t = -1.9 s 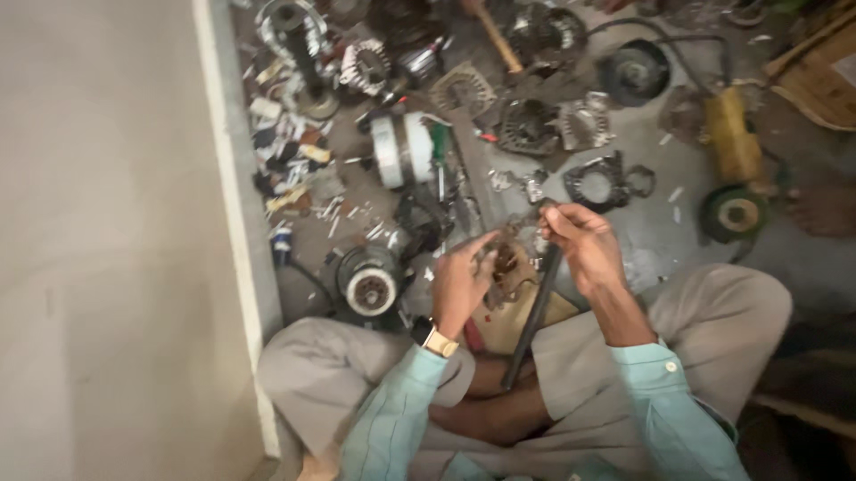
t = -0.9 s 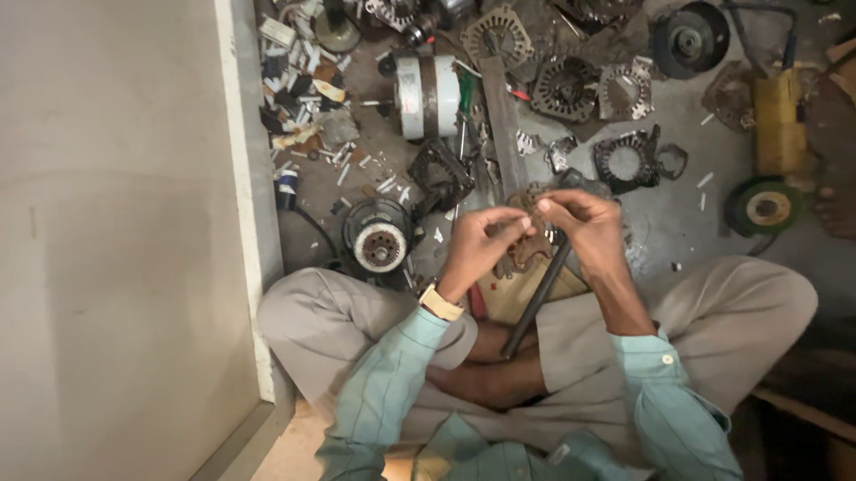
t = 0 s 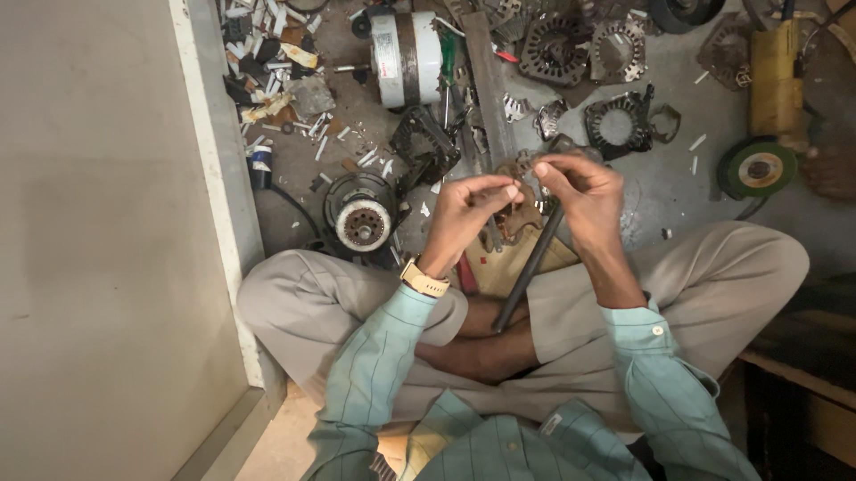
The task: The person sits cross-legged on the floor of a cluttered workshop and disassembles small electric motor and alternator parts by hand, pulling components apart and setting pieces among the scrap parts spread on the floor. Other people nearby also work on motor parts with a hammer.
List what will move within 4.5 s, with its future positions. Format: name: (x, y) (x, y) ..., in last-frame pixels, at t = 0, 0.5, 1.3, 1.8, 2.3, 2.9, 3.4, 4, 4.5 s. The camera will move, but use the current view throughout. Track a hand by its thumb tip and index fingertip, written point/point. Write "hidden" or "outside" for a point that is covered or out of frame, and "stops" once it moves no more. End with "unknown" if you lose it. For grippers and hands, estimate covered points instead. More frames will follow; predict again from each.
thin copper wire: (526, 179) (503, 177) (505, 175) (507, 171) (508, 176) (507, 176) (514, 182) (513, 194) (519, 187)
left hand: (510, 191)/(517, 182) (486, 175)/(493, 164) (491, 177)/(497, 164) (488, 176)/(494, 165) (493, 179)/(498, 167) (490, 177)/(493, 169) (502, 191)/(505, 186) (501, 200)/(505, 200) (511, 199)/(513, 193)
right hand: (540, 171)/(541, 160) (518, 183)/(519, 172) (517, 182)/(519, 170) (527, 179)/(528, 151) (516, 181)/(518, 171) (521, 181)/(522, 178) (526, 178)/(529, 173) (520, 196)/(515, 185) (529, 181)/(527, 175)

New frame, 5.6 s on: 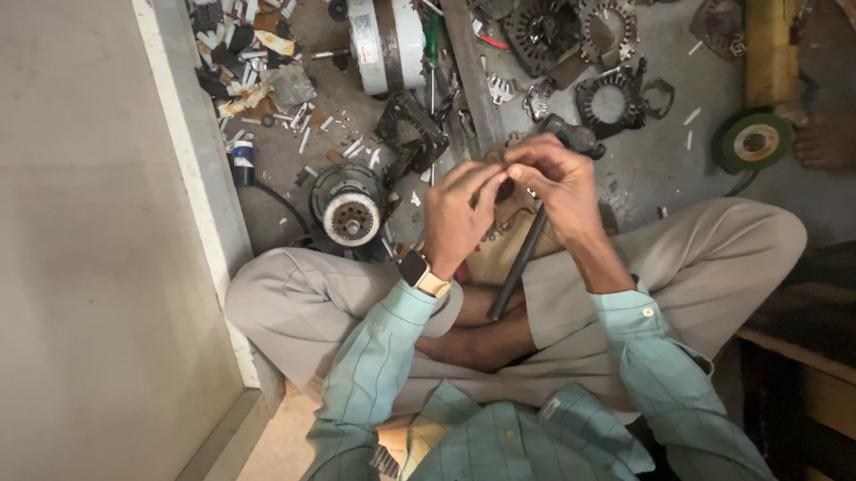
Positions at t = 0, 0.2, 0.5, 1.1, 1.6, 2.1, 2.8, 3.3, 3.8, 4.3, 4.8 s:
thin copper wire: (507, 170) (509, 168) (509, 177) (515, 174) (514, 175) (511, 173) (494, 173) (493, 168) (486, 160) (496, 172) (492, 162)
left hand: (498, 176)/(499, 166) (501, 175)/(500, 166) (503, 182)/(502, 177) (511, 179)/(506, 176) (504, 182)/(509, 184) (506, 180)/(499, 178) (478, 171)/(479, 166) (478, 163)/(476, 160) (466, 156)/(466, 154) (479, 169)/(480, 162) (472, 160)/(471, 154)
right hand: (510, 170)/(511, 156) (516, 173)/(506, 146) (517, 178)/(512, 178) (518, 163)/(511, 165) (524, 168)/(515, 165) (523, 159)/(515, 160) (505, 187)/(510, 178) (506, 176)/(510, 140) (498, 186)/(507, 158) (504, 174)/(490, 182) (504, 182)/(507, 161)

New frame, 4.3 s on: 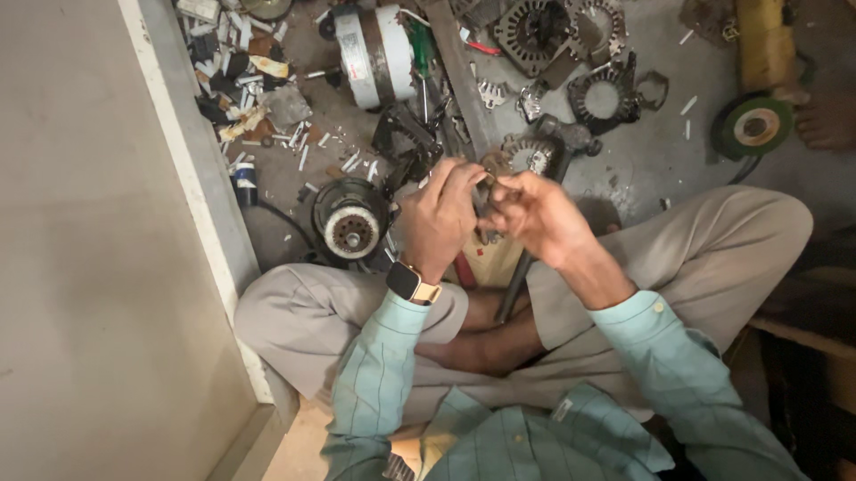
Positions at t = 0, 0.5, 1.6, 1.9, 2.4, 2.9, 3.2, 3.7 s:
left hand: (472, 174)/(473, 168) (465, 166)/(463, 160) (463, 167)/(462, 163) (461, 165)/(462, 162) (472, 171)/(472, 166) (484, 175)/(484, 173) (481, 177)/(484, 172) (477, 193)/(480, 180)
right hand: (499, 178)/(486, 185) (499, 185)/(501, 165) (503, 181)/(502, 168) (496, 194)/(495, 159) (495, 182)/(484, 179) (504, 179)/(503, 176) (505, 182)/(499, 192) (492, 195)/(500, 195)

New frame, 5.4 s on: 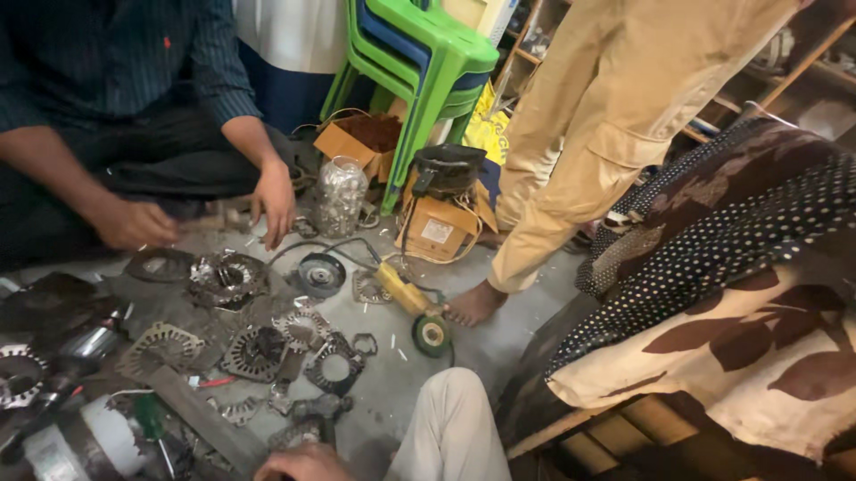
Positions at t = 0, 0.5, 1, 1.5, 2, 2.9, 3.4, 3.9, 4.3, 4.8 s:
right hand: (258, 473)/(249, 475) (240, 479)/outside outside outside (267, 478)/(261, 478) outside/(260, 479) (265, 480)/(257, 474) outside/(245, 464) outside outside/(258, 478)

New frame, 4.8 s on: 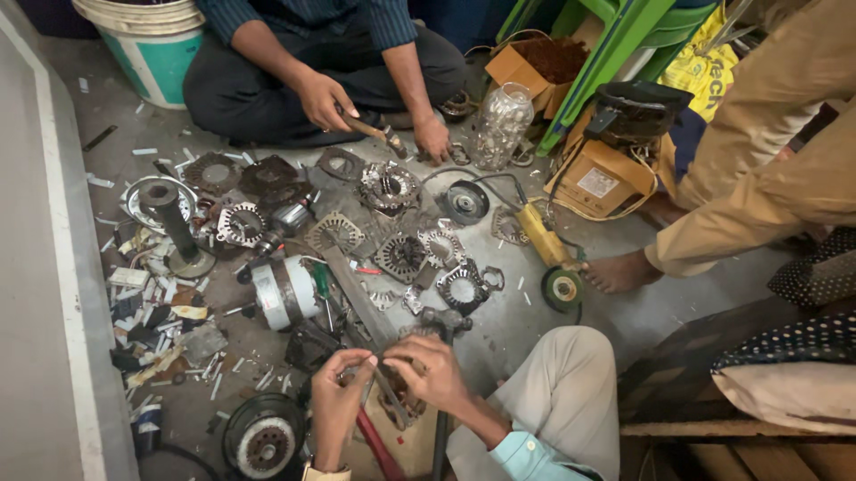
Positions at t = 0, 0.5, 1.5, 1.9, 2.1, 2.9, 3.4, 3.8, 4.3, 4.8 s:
right hand: (390, 363)/(390, 355) (390, 362)/(387, 352) (388, 359)/(382, 348) (388, 365)/(381, 353) (391, 359)/(388, 347) (390, 357)/(387, 345) (395, 351)/(393, 341) (393, 349)/(390, 336) (384, 355)/(382, 332) (388, 354)/(383, 340)

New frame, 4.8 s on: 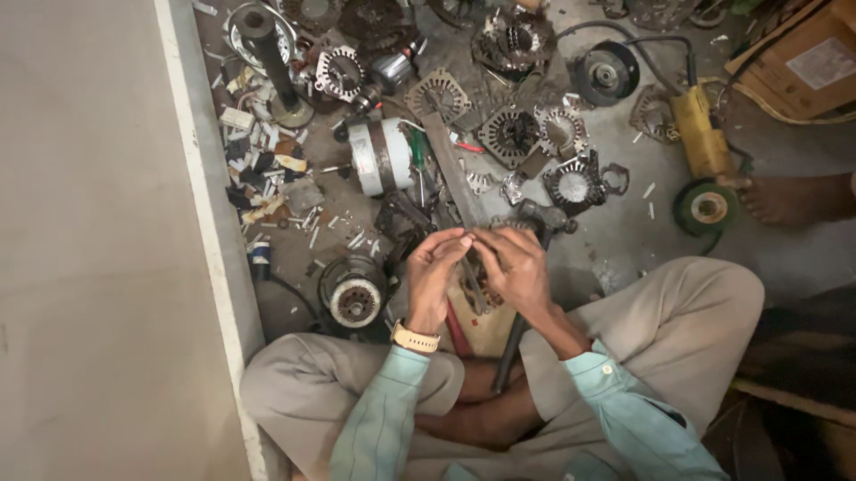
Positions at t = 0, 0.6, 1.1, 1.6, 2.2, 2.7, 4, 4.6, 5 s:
thin copper wire: (471, 238) (477, 241) (479, 242) (475, 241) (475, 239) (498, 227) (491, 241) (489, 223) (490, 227)
left hand: (463, 245)/(461, 231) (472, 248)/(470, 236) (469, 245)/(471, 237) (463, 250)/(471, 236) (453, 253)/(468, 237) (477, 243)/(489, 226) (481, 241)/(487, 251) (477, 240)/(477, 229) (481, 232)/(486, 237)
right hand: (479, 244)/(477, 229) (485, 246)/(483, 233) (488, 249)/(485, 236) (483, 246)/(482, 232) (489, 228)/(475, 260) (501, 229)/(500, 247) (503, 240)/(502, 235) (500, 227)/(491, 236) (505, 225)/(496, 224)

